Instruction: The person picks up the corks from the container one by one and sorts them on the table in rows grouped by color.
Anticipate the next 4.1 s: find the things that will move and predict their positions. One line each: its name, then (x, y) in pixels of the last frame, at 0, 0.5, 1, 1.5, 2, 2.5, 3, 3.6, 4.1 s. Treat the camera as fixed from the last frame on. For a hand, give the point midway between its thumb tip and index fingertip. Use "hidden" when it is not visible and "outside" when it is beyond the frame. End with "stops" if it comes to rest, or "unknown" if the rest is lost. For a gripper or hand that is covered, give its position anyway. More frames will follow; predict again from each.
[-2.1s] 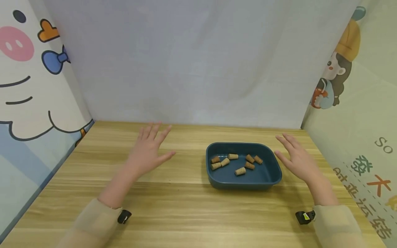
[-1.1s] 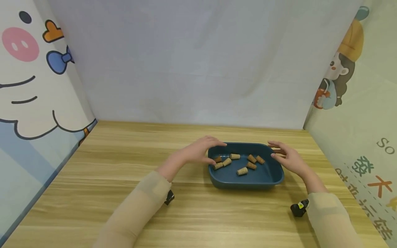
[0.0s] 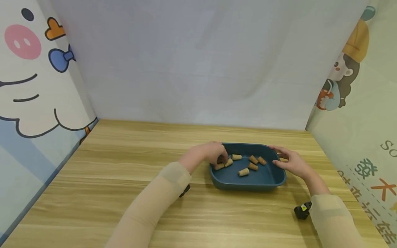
light tan cork: (220, 167) (220, 167) (222, 167) (223, 166) (224, 160) (220, 152) (213, 149) (199, 142) (193, 138)
left hand: (219, 164) (218, 164) (218, 166) (220, 163) (222, 158) (219, 152) (211, 149) (198, 143) (192, 138)

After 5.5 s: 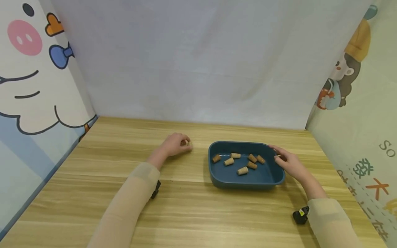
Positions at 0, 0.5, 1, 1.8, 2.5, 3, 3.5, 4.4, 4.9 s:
left hand: (190, 143) (190, 144) (190, 142) (204, 142) (223, 151) (228, 158) (228, 160) (229, 160) (229, 158)

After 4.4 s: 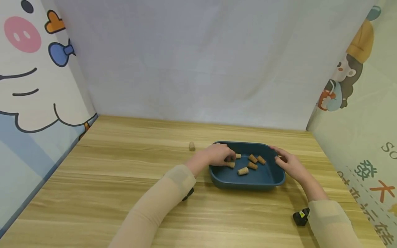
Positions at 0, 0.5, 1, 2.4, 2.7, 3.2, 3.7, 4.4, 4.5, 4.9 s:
light tan cork: (230, 165) (233, 162) (233, 161) (223, 151) (218, 147) (207, 141) (193, 137) (182, 133) (181, 135) (181, 139)
left hand: (229, 160) (229, 158) (228, 156) (222, 152) (217, 148) (208, 143) (194, 138) (183, 135) (182, 136) (181, 138)

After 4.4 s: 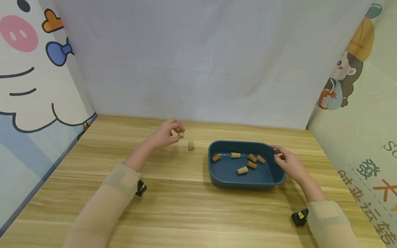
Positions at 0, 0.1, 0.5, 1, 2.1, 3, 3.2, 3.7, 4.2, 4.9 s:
light tan cork: (181, 133) (179, 134) (179, 138) (179, 145) stops
left hand: (182, 135) (181, 135) (180, 138) (181, 142) (180, 143) (182, 142) (181, 142) (182, 140) (190, 138) (208, 141)

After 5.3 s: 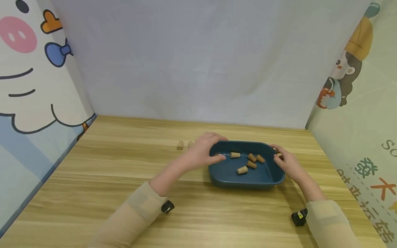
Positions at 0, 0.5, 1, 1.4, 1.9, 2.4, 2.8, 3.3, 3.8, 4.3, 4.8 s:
left hand: (223, 148) (235, 156) (239, 164) (240, 166) (240, 168) (239, 168) (239, 167) (241, 170) (240, 170) (239, 165) (236, 162)

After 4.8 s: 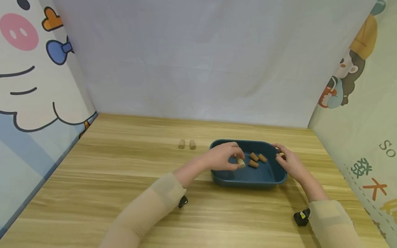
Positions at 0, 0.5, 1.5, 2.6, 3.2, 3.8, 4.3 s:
light tan cork: (241, 163) (232, 158) (198, 142) (174, 138) (171, 142) stops
left hand: (237, 161) (229, 155) (196, 141) (174, 136) (171, 139) stops

